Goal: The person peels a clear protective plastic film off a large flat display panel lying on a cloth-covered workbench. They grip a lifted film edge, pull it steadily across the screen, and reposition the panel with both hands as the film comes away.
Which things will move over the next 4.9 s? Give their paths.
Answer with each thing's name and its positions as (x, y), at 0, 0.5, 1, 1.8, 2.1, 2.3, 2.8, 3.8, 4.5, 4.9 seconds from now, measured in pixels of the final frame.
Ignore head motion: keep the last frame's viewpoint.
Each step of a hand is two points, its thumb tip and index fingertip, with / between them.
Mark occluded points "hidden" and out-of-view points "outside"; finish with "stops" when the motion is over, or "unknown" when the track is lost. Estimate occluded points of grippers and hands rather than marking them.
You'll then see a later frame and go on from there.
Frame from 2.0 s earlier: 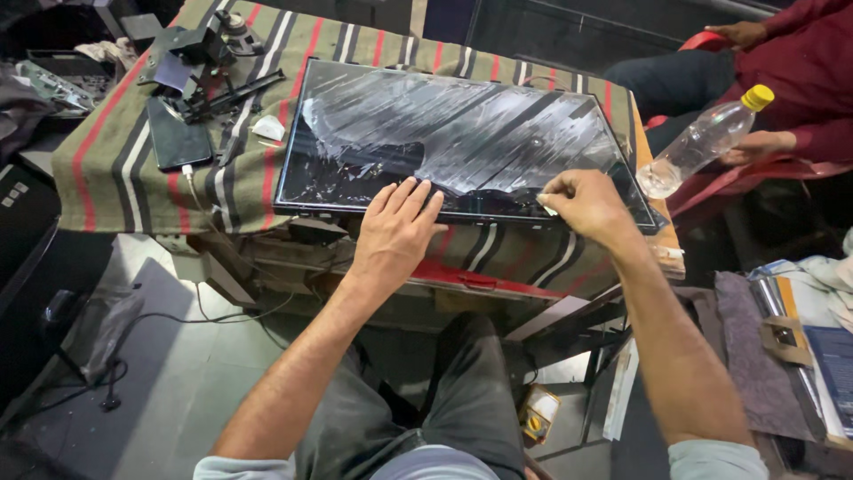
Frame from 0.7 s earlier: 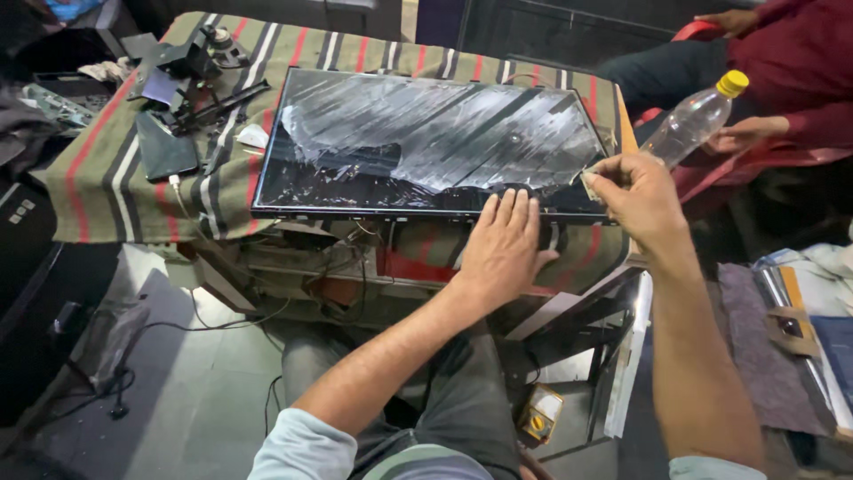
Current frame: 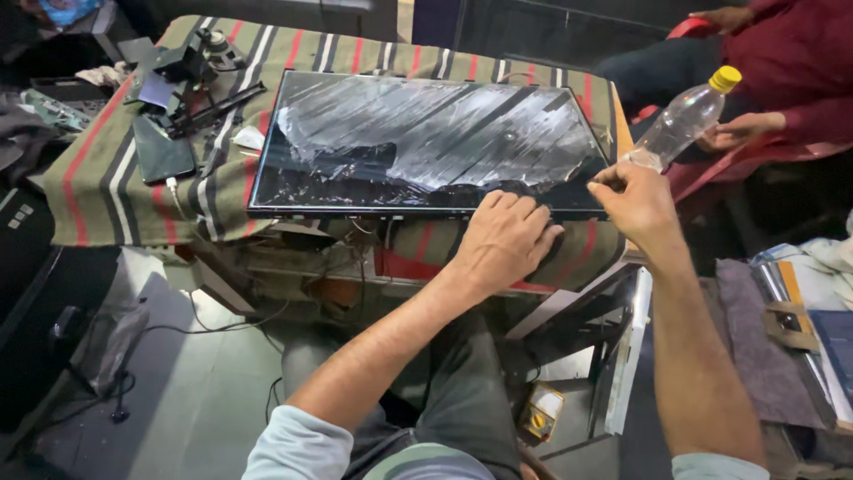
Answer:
large flat display panel: (431, 139) (434, 161) (434, 161) (434, 161) (434, 161) (434, 161) (434, 161) (431, 135) stops
small razor blade: hidden hidden (390, 229) (331, 297) (320, 313) (339, 265) (376, 172) (378, 150) (371, 165) (367, 169)
left hand: (556, 234)/(538, 226) (482, 199)/(477, 182) (376, 246)/(380, 238) (324, 283)/(328, 295) (316, 297)/(320, 306) (315, 291)/(321, 302) (204, 178)/(212, 173) (232, 133)/(247, 130) stops
right hand: (593, 187)/(598, 183) (526, 178)/(524, 172) (396, 225)/(396, 219) (354, 301)/(339, 287) (325, 338)/(303, 330) (316, 326)/(305, 319) (365, 166)/(369, 164) (367, 143)/(369, 143) (358, 158)/(360, 159) (354, 160)/(357, 159)

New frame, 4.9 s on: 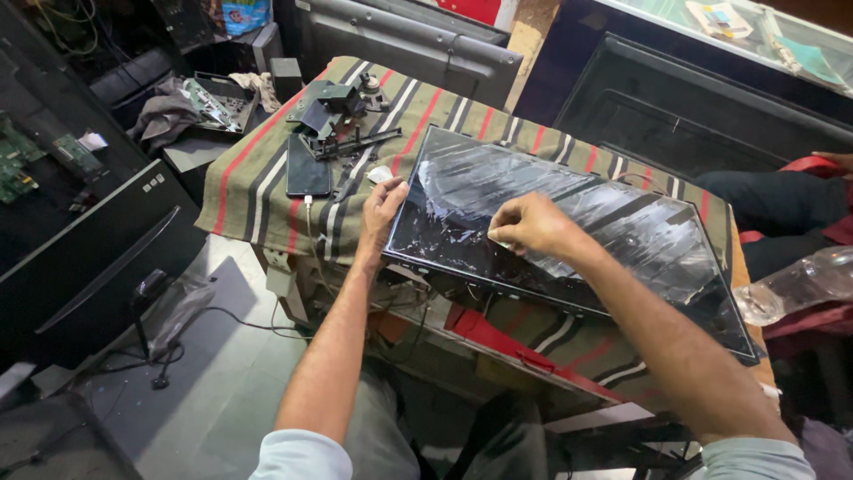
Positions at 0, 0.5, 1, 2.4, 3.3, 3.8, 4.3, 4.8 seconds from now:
small razor blade: (504, 243) (511, 229) (505, 232) (481, 245) (478, 240) (478, 234) (470, 244) (468, 237)
right hand: (496, 232)/(497, 232) (504, 223)/(503, 223) (494, 221)/(496, 223) (471, 236)/(471, 236) (472, 231)/(473, 232) (469, 226)/(471, 226) (459, 237)/(461, 237) (459, 231)/(461, 230)

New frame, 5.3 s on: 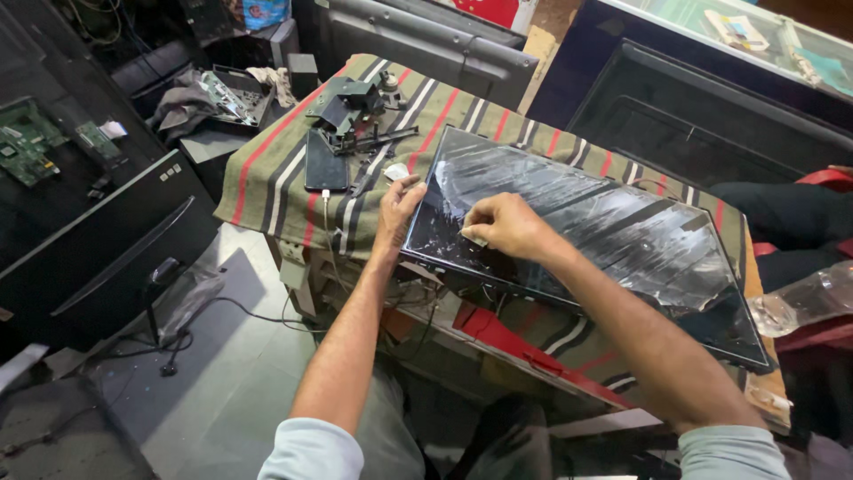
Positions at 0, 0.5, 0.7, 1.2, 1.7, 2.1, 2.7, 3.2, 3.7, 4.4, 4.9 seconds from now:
large flat display panel: (580, 232) (581, 231) (583, 233) (605, 238) (618, 243) (622, 247) (633, 251) (634, 253) (634, 253) (634, 253) (594, 238)
small razor blade: (475, 239) (496, 246) (511, 241) (590, 259) (609, 263) (600, 262) (599, 270) (593, 276) (600, 320) (608, 373) (629, 345)
left hand: (423, 182)/(422, 172) (424, 181)/(424, 172) (425, 184)/(425, 176) (512, 278)/(475, 222) (613, 384)/(605, 322) (579, 335)/(568, 272) (543, 305)/(519, 247) (532, 317)/(530, 302) (661, 437)/(649, 406) (599, 234)/(576, 224) (635, 169)/(602, 157)
right hand: (467, 233)/(468, 232) (490, 240)/(490, 240) (504, 234)/(504, 235) (592, 251)/(591, 251) (612, 253)/(610, 254) (603, 253)/(602, 254) (602, 257)/(600, 256) (593, 274)/(596, 270) (499, 314)/(500, 296) (614, 369)/(609, 364) (642, 342)/(635, 344)

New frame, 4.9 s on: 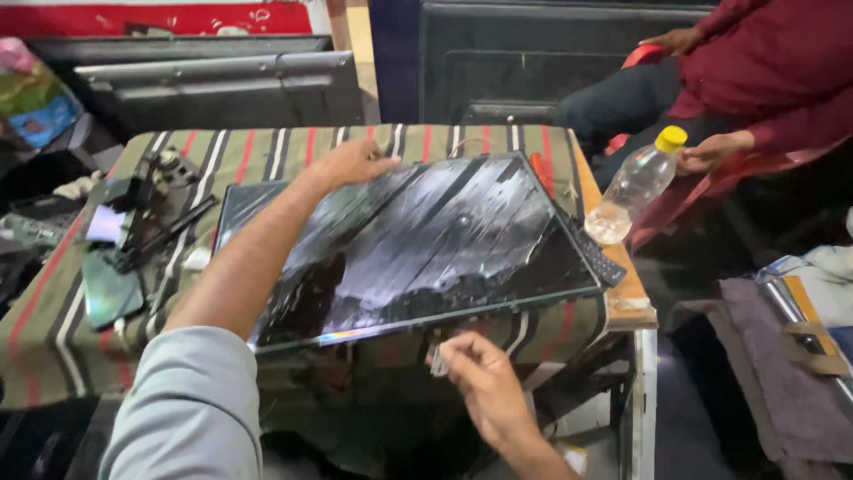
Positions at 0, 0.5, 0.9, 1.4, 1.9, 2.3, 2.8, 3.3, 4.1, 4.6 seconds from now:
large flat display panel: (407, 244) (415, 244) (397, 245) (362, 251) (372, 242) (365, 229) (365, 235) (356, 245) (346, 253) (346, 252)
small razor blade: (439, 361) (445, 327) (457, 313) (470, 262) (446, 183) (422, 167) (452, 173) (441, 229) (399, 260) (394, 256)
left hand: (403, 164)/(380, 160) (423, 162)/(396, 168) (401, 165)/(389, 173) (324, 162)/(327, 177) (281, 200)/(292, 214) (271, 198)/(285, 206) (275, 213)/(291, 220) (265, 240)/(288, 239) (262, 254)/(276, 250) (262, 253)/(276, 251)
right hand: (449, 352)/(446, 356) (453, 319)/(448, 320) (465, 304)/(464, 304) (472, 251)/(469, 249) (441, 173)/(440, 178) (407, 157)/(412, 160) (441, 160)/(447, 164) (433, 227)/(439, 228) (389, 258)/(396, 255) (384, 256)/(393, 253)

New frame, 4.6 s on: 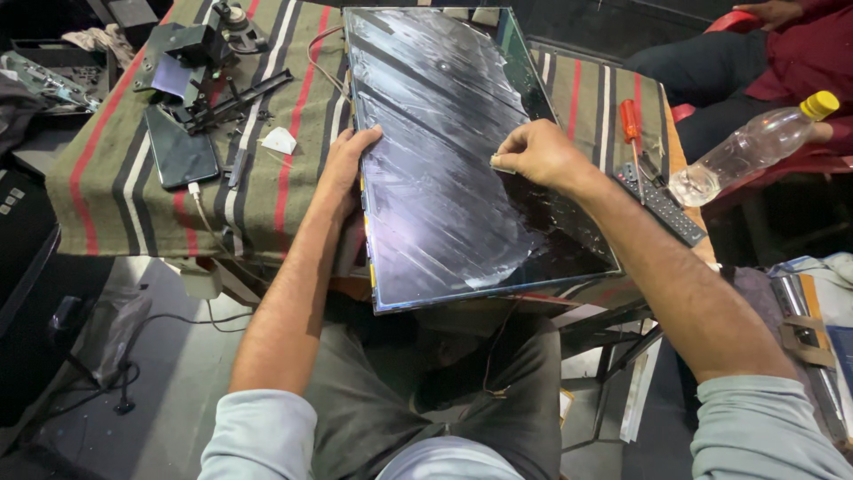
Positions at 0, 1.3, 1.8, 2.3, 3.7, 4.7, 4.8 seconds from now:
large flat display panel: (458, 149) (465, 156) (468, 156) (474, 157) stops
small razor blade: (504, 165) (509, 177) (509, 181) (512, 183) (522, 206) (534, 213) (533, 213)
left hand: (374, 130)/(380, 133) (387, 129)/(389, 133) (387, 128)/(387, 132) (470, 166)/(480, 146) (498, 191)/(512, 186) (502, 201)/(512, 195) (503, 201)/(513, 196)
right hand: (495, 163)/(501, 161) (505, 175)/(509, 170) (506, 178)/(510, 173) (507, 180)/(512, 175) (518, 203)/(522, 198) (525, 210)/(528, 211) (526, 209)/(528, 210)

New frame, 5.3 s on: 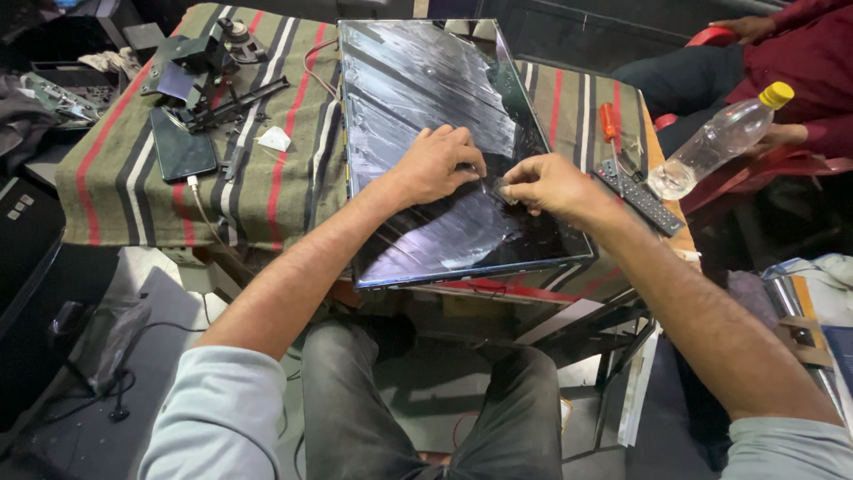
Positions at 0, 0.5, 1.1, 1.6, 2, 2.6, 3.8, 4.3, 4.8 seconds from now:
small razor blade: (505, 193) (504, 190) (499, 188) (498, 191) (493, 193) (495, 201) (504, 219) (505, 209) (507, 216)
left hand: (473, 181)/(478, 177) (474, 174)/(475, 172) (469, 180)/(474, 170) (484, 297)/(473, 236) (478, 283)/(468, 240) stops
right hand: (505, 191)/(503, 189) (499, 182)/(505, 185) (494, 186)/(500, 188) (489, 189)/(500, 190) (489, 190)/(498, 186) (490, 198)/(499, 193) (499, 215)/(508, 210) (501, 205)/(512, 203) (502, 213)/(513, 209)

